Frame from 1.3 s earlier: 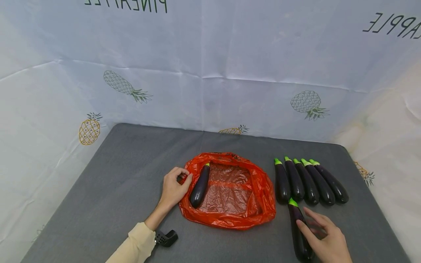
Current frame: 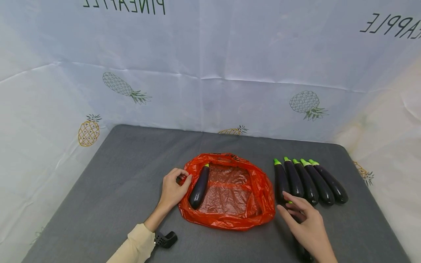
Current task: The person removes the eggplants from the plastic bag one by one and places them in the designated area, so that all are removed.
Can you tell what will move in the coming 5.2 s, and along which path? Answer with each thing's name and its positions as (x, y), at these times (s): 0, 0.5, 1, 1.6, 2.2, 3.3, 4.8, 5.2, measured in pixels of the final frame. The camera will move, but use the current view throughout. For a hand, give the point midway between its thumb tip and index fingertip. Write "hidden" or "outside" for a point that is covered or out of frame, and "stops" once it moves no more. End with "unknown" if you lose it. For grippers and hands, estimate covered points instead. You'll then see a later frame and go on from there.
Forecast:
right hand: (281, 202) (269, 193) (254, 188) (232, 184) (214, 182) (196, 185) (200, 185) (201, 187)

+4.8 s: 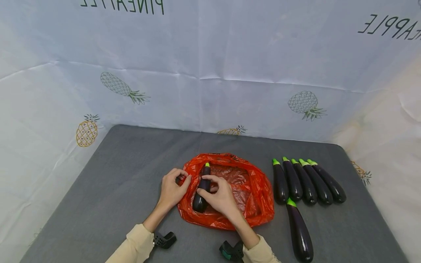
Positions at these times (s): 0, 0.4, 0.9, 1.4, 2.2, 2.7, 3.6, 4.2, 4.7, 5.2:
dark purple eggplant with green stem: (203, 190) (204, 190) (209, 189) (216, 189) (233, 192) (242, 195) (280, 209) (312, 222) (318, 233) (316, 234)
right hand: (199, 185) (200, 187) (204, 187) (212, 188) (230, 189) (240, 192) (281, 206) (314, 216) (320, 230) (319, 232)

